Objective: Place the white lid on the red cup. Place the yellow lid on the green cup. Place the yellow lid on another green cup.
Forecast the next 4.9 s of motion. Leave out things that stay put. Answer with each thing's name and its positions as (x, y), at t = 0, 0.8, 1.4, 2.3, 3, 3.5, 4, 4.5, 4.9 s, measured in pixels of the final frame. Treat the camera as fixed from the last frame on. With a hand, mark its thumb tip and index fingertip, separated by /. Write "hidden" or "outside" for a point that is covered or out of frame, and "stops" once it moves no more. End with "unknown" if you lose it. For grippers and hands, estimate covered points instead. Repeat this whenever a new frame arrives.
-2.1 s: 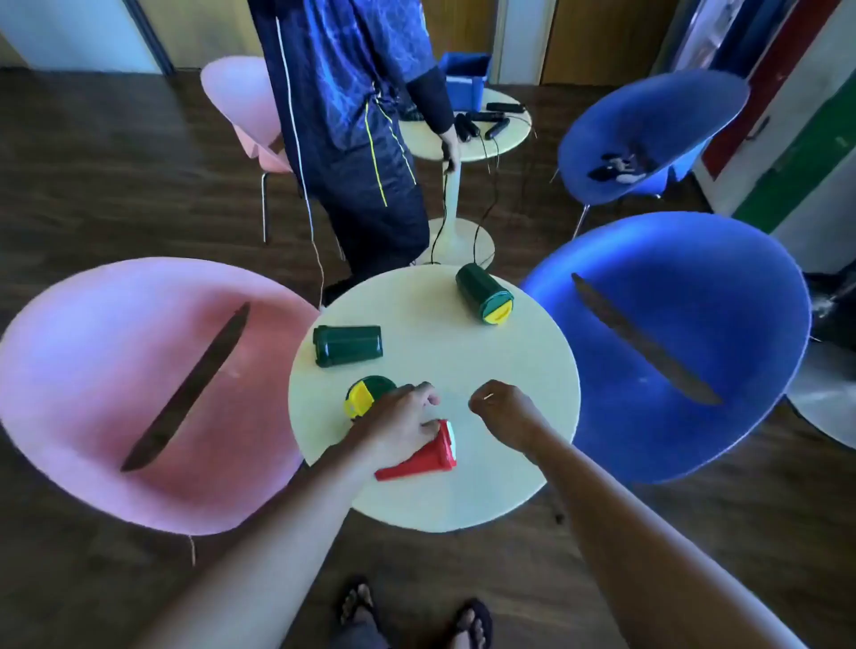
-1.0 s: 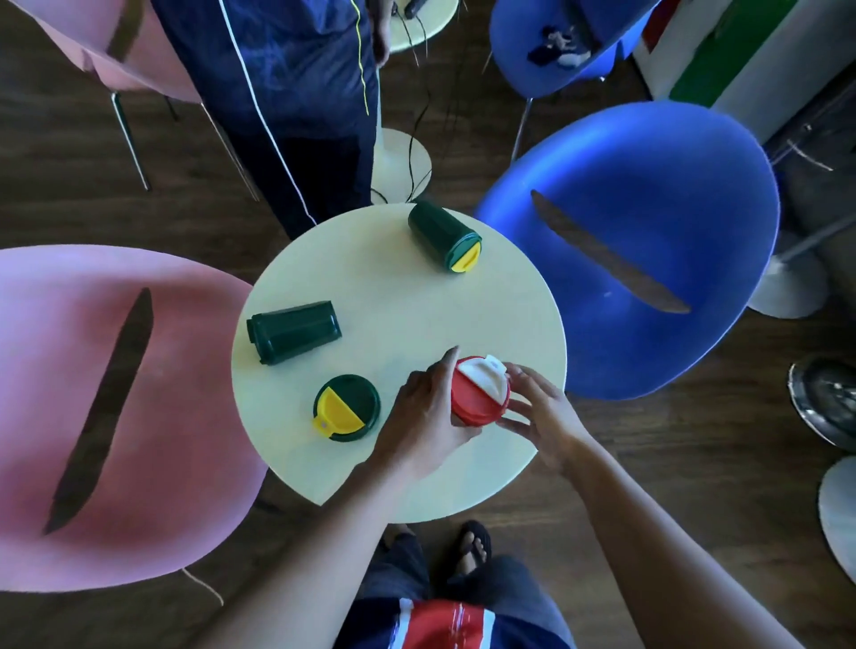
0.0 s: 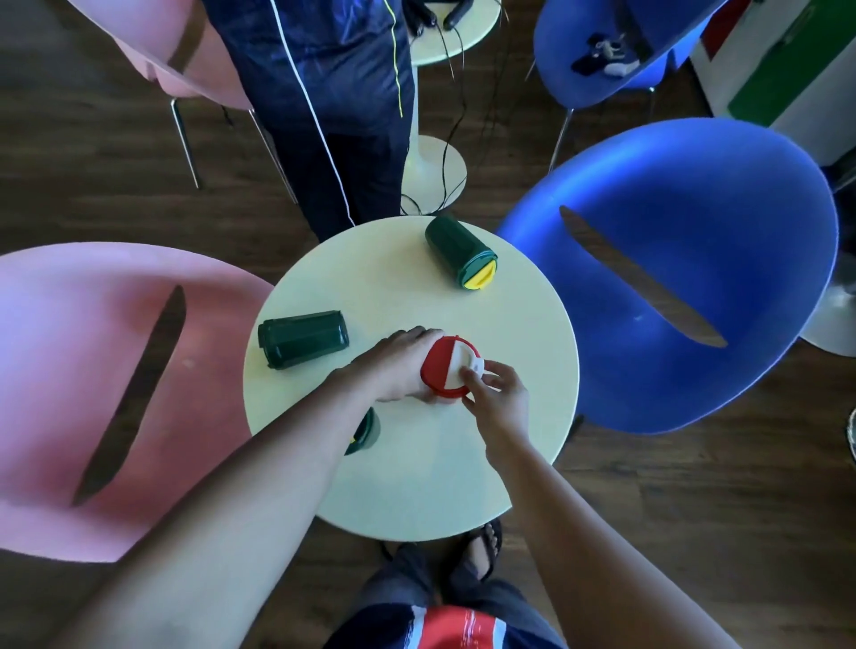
green cup with yellow flip lid: (362, 430) (362, 430) (341, 411) (391, 383) (397, 382) (401, 382) (394, 398) stops
left hand: (448, 405)/(445, 336) (384, 374)/(374, 328) (330, 399)/(328, 397) (373, 370)/(372, 379) (372, 372)/(369, 379) (372, 372)/(367, 383) (402, 293)/(391, 277) (473, 268)/(459, 231) (461, 230)/(446, 233)
right hand: (465, 369)/(475, 365) (464, 336)/(462, 335) (367, 397)/(372, 388) (456, 375)/(466, 352) (454, 377)/(469, 361) (454, 380)/(467, 362) (483, 302)/(490, 296) (497, 294)/(504, 278) (481, 266)/(485, 250)

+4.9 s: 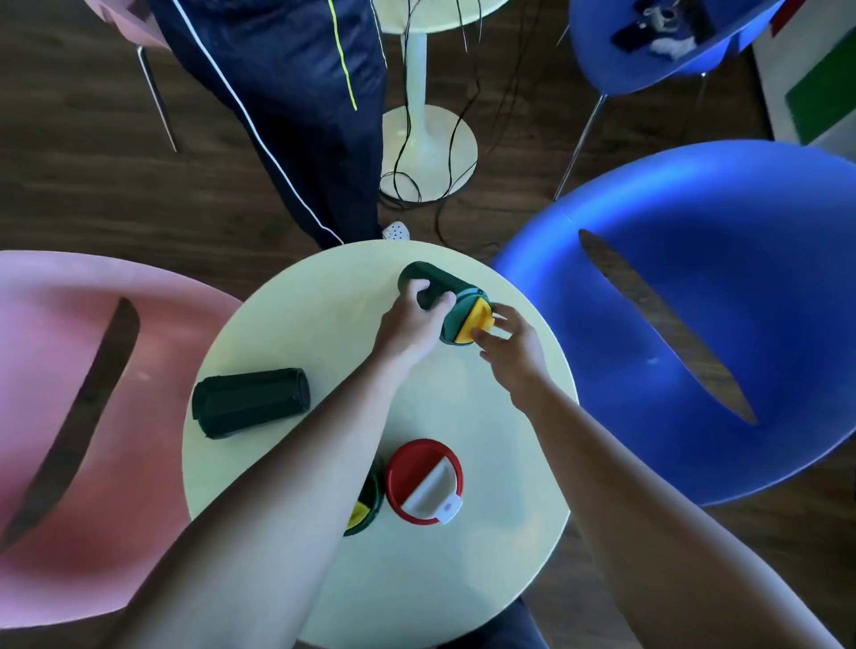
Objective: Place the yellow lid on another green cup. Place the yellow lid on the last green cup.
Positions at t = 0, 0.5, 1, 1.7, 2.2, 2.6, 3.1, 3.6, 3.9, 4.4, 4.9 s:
green cup with yellow flip lid: (447, 302) (395, 389) (378, 446) (362, 473) outside outside outside outside outside (387, 459) (411, 417)
green cup with yellow flip lid: (250, 401) (250, 401) (250, 401) (250, 401) (250, 401) (232, 407) (244, 392) (292, 393) (315, 389) (339, 410) (342, 416)
left hand: (452, 290)/(434, 283) (379, 351)/(381, 359) (390, 398)/(391, 379) (392, 390)/(391, 373) (157, 424)/(173, 424) (173, 429)/(185, 432) (214, 415)/(219, 417) (273, 414)/(262, 381) (308, 400)/(300, 382) (334, 419)/(323, 411) (340, 424)/(330, 409)
right hand: (475, 331)/(481, 309) (437, 359)/(435, 339) (438, 381)/(442, 359) (437, 382)/(445, 367) (218, 388)/(228, 377) (197, 402)/(210, 377) (206, 402)/(236, 370) (303, 381)/(313, 376) (379, 382)/(366, 380) (439, 410)/(446, 374) (447, 405)/(445, 366)

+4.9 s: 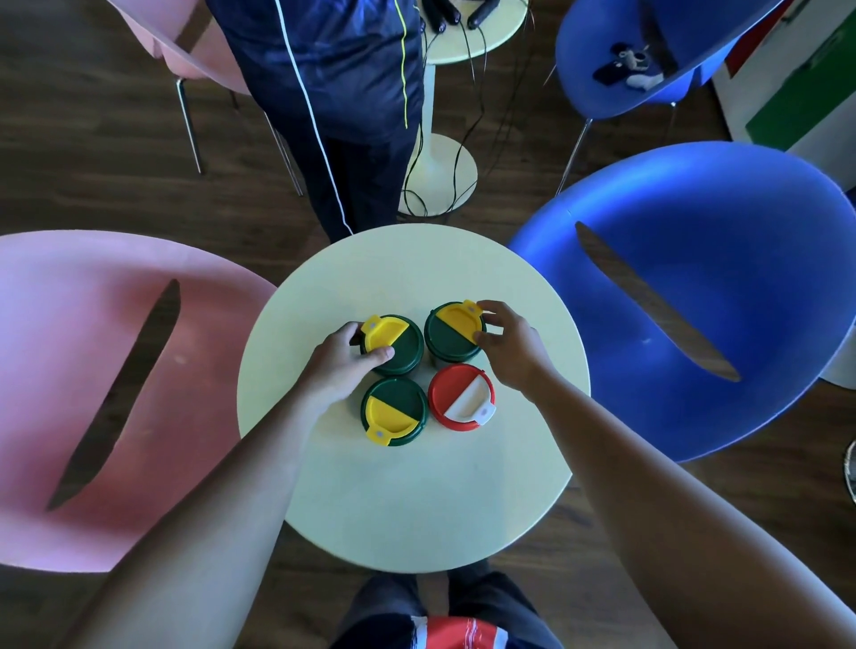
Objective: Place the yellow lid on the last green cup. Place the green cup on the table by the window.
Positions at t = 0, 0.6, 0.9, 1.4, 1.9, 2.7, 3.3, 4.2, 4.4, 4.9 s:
left hand: (392, 349)/(380, 343) (387, 389)/(365, 407) (386, 407)/(372, 412) (379, 368)/(357, 355) (568, 326)/(557, 296) outside outside unknown
right hand: (481, 332)/(477, 304) (467, 372)/(476, 365) (467, 387)/(477, 376) (484, 376)/(502, 362) (638, 383)/(650, 365) outside unknown

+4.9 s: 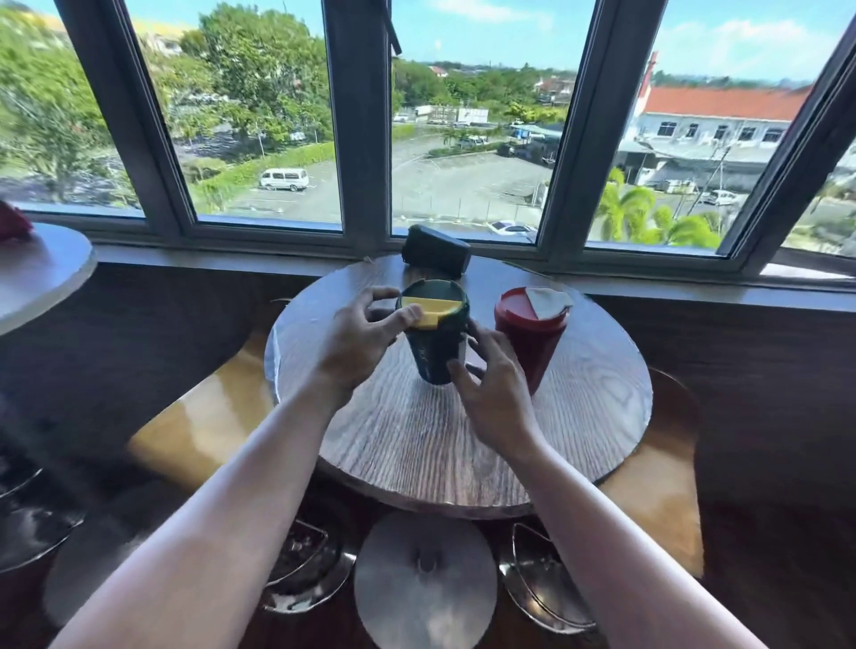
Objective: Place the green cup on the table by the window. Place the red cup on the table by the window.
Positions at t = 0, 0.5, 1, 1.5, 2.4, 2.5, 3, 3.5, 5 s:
green cup with yellow flip lid: (435, 329) (425, 314) (427, 311) (438, 322) (432, 292) (432, 292) (432, 292) (436, 311) (431, 312)
red cup with white flip lid: (530, 335) (530, 335) (530, 335) (530, 335) (509, 321) (505, 316) (494, 313) stops
left hand: (416, 310)/(404, 297) (438, 315)/(412, 270) (431, 316)/(409, 266) (469, 302)/(462, 264) (507, 323)/(485, 289) (500, 315)/(481, 292) (475, 310)/(467, 286) (448, 296)/(413, 265) (431, 245)/(419, 230)
right hand: (452, 361)/(463, 318) (447, 336)/(452, 306) (444, 330)/(450, 309) (522, 322)/(518, 329) (527, 333)/(543, 307) (519, 328)/(541, 297) (510, 327)/(532, 283) (501, 314)/(521, 272) (515, 256)/(519, 238)

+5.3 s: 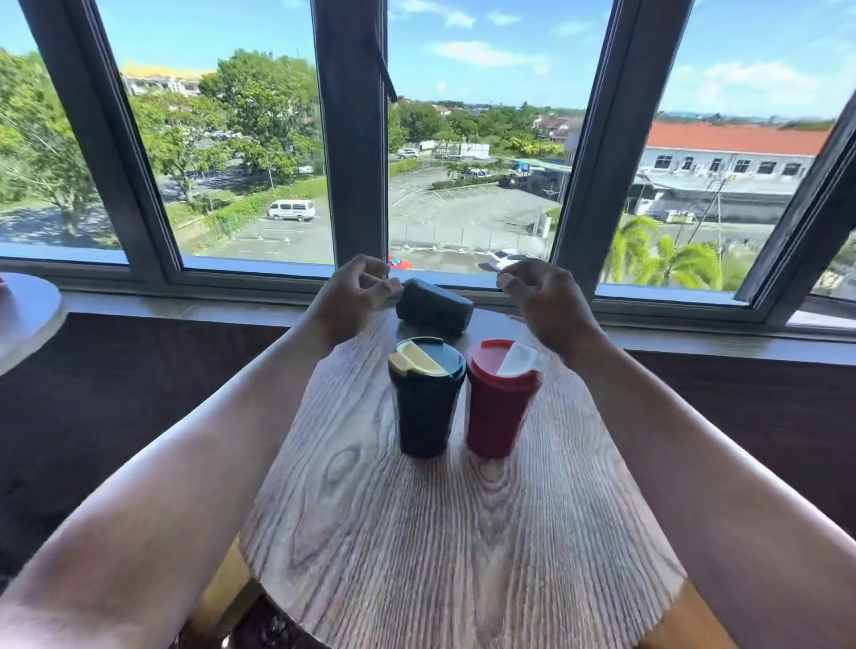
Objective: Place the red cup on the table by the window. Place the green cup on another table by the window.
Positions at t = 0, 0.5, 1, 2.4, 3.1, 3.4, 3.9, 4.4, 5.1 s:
green cup with yellow flip lid: (435, 308) (435, 308) (434, 305) (454, 319) (459, 328) (459, 329) (462, 325) (461, 326) hidden
left hand: (395, 280)/(389, 276) (386, 286)/(379, 298) (397, 290)/(402, 303) (442, 303)/(435, 296) (451, 319)/(441, 314) (450, 319)/(441, 316) (448, 308)/(436, 311) (376, 278)/(368, 283) outside
right hand: (501, 275)/(497, 278) (452, 265)/(456, 275) (441, 275)/(448, 276) (482, 309)/(473, 311) (488, 331)/(477, 318) (490, 331)/(477, 318) (489, 316)/(475, 317) (433, 254)/(429, 256) outside/(0, 390)

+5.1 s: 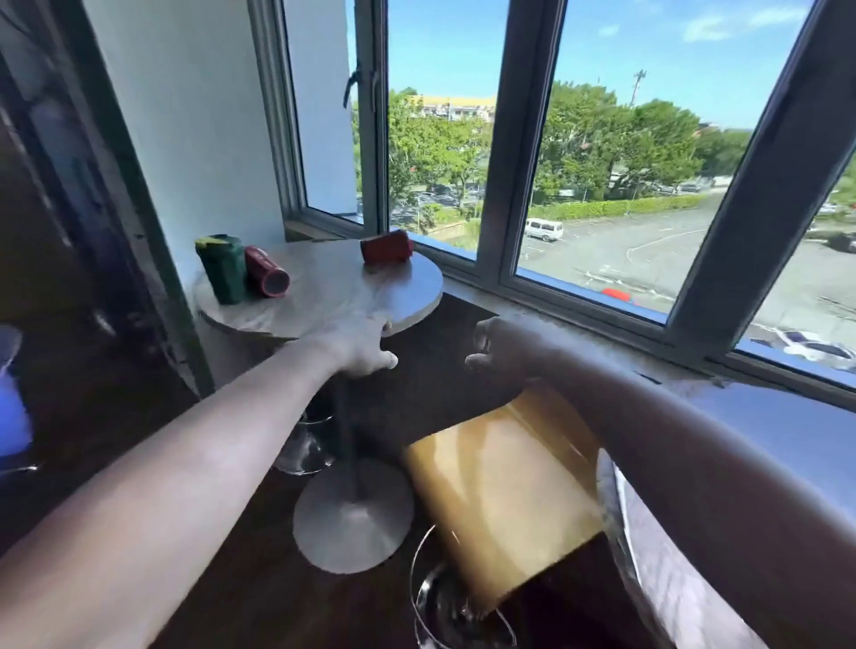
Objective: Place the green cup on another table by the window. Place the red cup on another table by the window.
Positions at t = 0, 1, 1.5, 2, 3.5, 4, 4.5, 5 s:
red cup with white flip lid: (265, 272) (265, 272) (265, 272) (266, 271) (321, 247) (310, 243) stops
green cup with yellow flip lid: (223, 269) (223, 269) (223, 269) (223, 269) (223, 269) (223, 269) (227, 269) (265, 240)
left hand: (396, 358)/(387, 327) (241, 251)/(233, 242) unknown
right hand: (464, 362)/(476, 350) (287, 270)/(298, 269) (264, 248)/(273, 251) (258, 254)/(271, 262) (341, 255)/(350, 246) (289, 211)/(290, 209) (235, 238)/(234, 239) (271, 213)/(279, 211)

